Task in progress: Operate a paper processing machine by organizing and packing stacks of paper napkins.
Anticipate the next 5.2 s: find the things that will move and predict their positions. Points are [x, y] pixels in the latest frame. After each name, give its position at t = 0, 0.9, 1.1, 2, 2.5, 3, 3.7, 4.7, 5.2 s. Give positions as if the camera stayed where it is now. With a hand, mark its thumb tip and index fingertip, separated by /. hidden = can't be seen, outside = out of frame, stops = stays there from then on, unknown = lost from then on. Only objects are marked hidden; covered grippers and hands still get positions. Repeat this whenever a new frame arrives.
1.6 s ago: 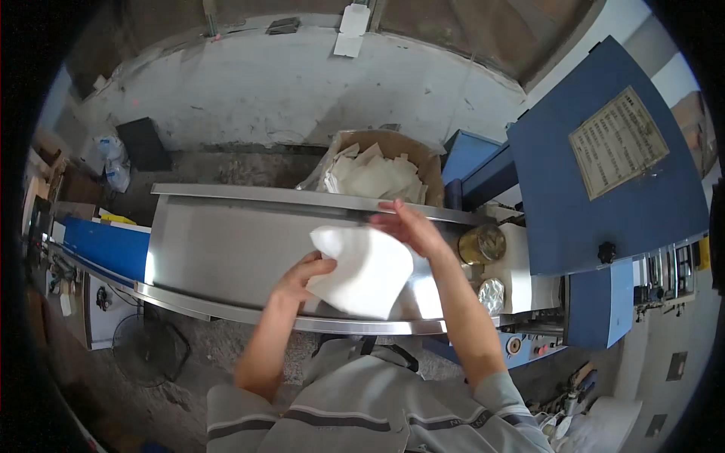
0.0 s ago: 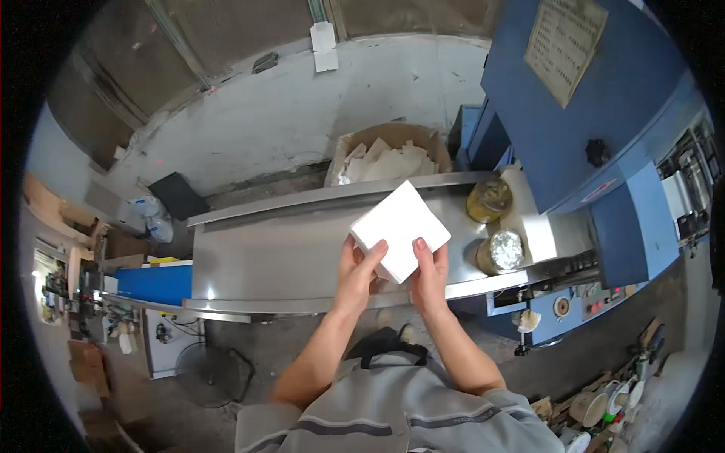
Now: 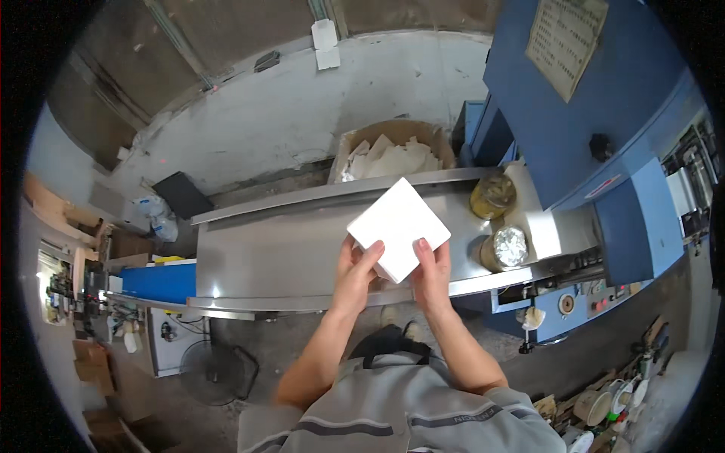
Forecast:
stack of white paper napkins: [398, 228] [215, 301] [201, 311] [202, 313] [198, 274] [188, 290] [147, 295] [119, 281] [123, 286]
left hand: [382, 244]/[371, 229] [200, 324]/[215, 301] [198, 326]/[211, 307] [182, 330]/[195, 313] [186, 277]/[202, 278] [169, 295]/[182, 294] [140, 341]/[145, 333] [171, 379]/[181, 383] [170, 375]/[178, 378]
right hand: [429, 239]/[431, 226] [227, 338]/[195, 322] [203, 365]/[183, 346] [191, 299]/[210, 279] [194, 259]/[205, 261] [184, 273]/[191, 276] [142, 286]/[143, 289] [119, 274]/[123, 273] [123, 280]/[125, 273]

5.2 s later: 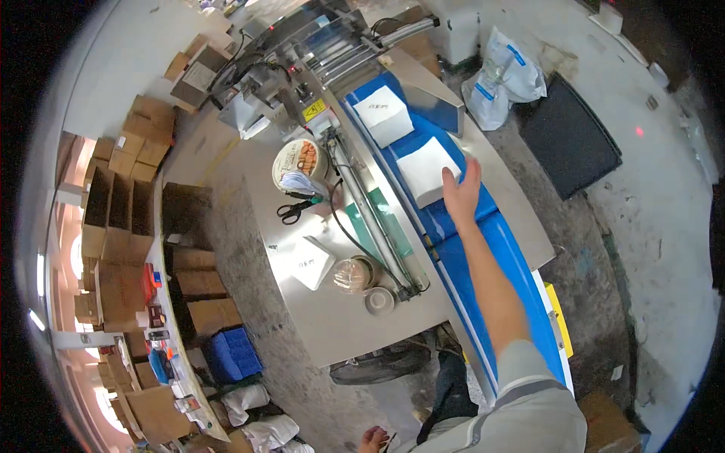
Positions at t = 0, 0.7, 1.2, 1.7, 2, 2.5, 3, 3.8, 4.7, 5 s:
stack of white paper napkins: [429, 171] [432, 186] [432, 186] [432, 186] [432, 186] hidden hidden hidden hidden hidden
left hand: [382, 431]/[383, 427] [388, 430]/[389, 426] outside outside outside outside outside outside outside outside
right hand: [446, 170]/[464, 160] [475, 209]/[472, 208] [474, 435]/[470, 438] outside outside outside outside outside outside outside

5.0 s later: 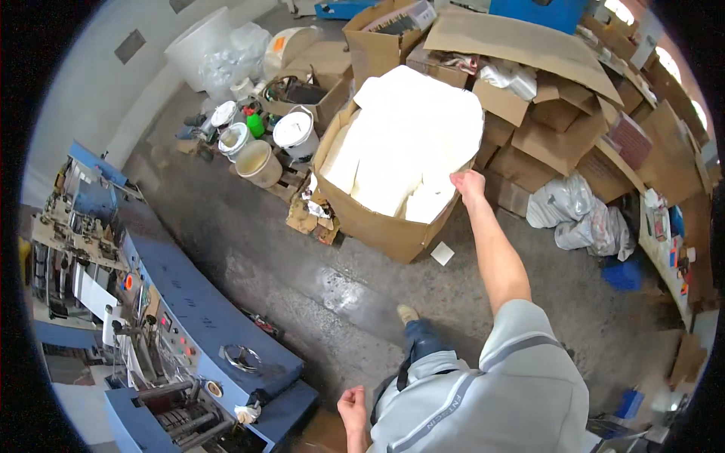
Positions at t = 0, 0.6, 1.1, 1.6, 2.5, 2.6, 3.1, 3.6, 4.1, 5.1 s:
single white paper napkin: hidden hidden [451, 180] [345, 282] [294, 388] [293, 394] [271, 424] outside outside outside
left hand: [361, 388]/[364, 391] [348, 358]/[351, 361] [354, 355]/[357, 358] [353, 306]/[337, 290] [287, 401]/[304, 391] [288, 408]/[302, 398] [278, 434]/[271, 425] outside outside outside
right hand: [466, 176]/[461, 171] [451, 160]/[448, 168] [456, 173]/[449, 175] [365, 314]/[363, 309] [312, 397]/[306, 396] [307, 403]/[303, 402] [266, 429]/[273, 429] outside outside outside

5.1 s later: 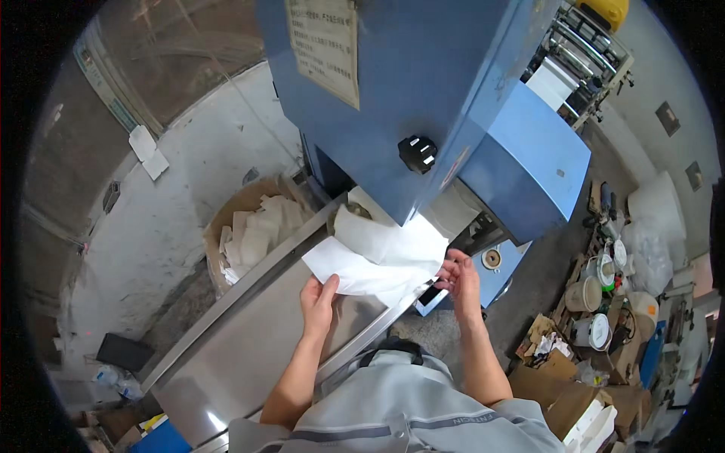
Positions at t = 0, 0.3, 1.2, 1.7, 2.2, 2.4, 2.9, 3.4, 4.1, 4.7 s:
single white paper napkin: [377, 256] [377, 257] [365, 253] [381, 251] [394, 255] [389, 252] [381, 251] [379, 248] [378, 249] [387, 253]
left hand: [337, 278]/[338, 267] [342, 268]/[341, 260] [328, 256]/[327, 258] [391, 258]/[382, 233] [370, 239]/[352, 213] [354, 217]/[344, 199] [347, 265]/[341, 256] [362, 253]/[352, 238] [358, 257]/[348, 242] [382, 225]/[356, 190]
right hand: [463, 259]/[451, 255] [436, 252]/[447, 254] [415, 239]/[420, 240] [430, 244]/[440, 228] [427, 274]/[443, 249] [397, 298]/[402, 275] [382, 309]/[382, 287] [377, 285]/[382, 258] [391, 282]/[395, 256] [413, 283]/[421, 255]

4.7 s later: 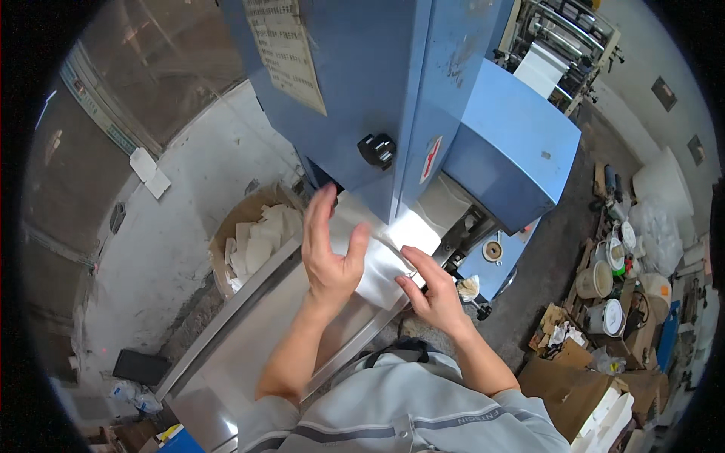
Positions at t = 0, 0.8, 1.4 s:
single white paper napkin: [374, 251] [372, 270] [372, 270]
left hand: [365, 224]/[336, 193] [406, 161]/[374, 142] [409, 161]/[376, 143]
right hand: [403, 280]/[409, 252] [390, 236]/[409, 197] [387, 237]/[409, 198]

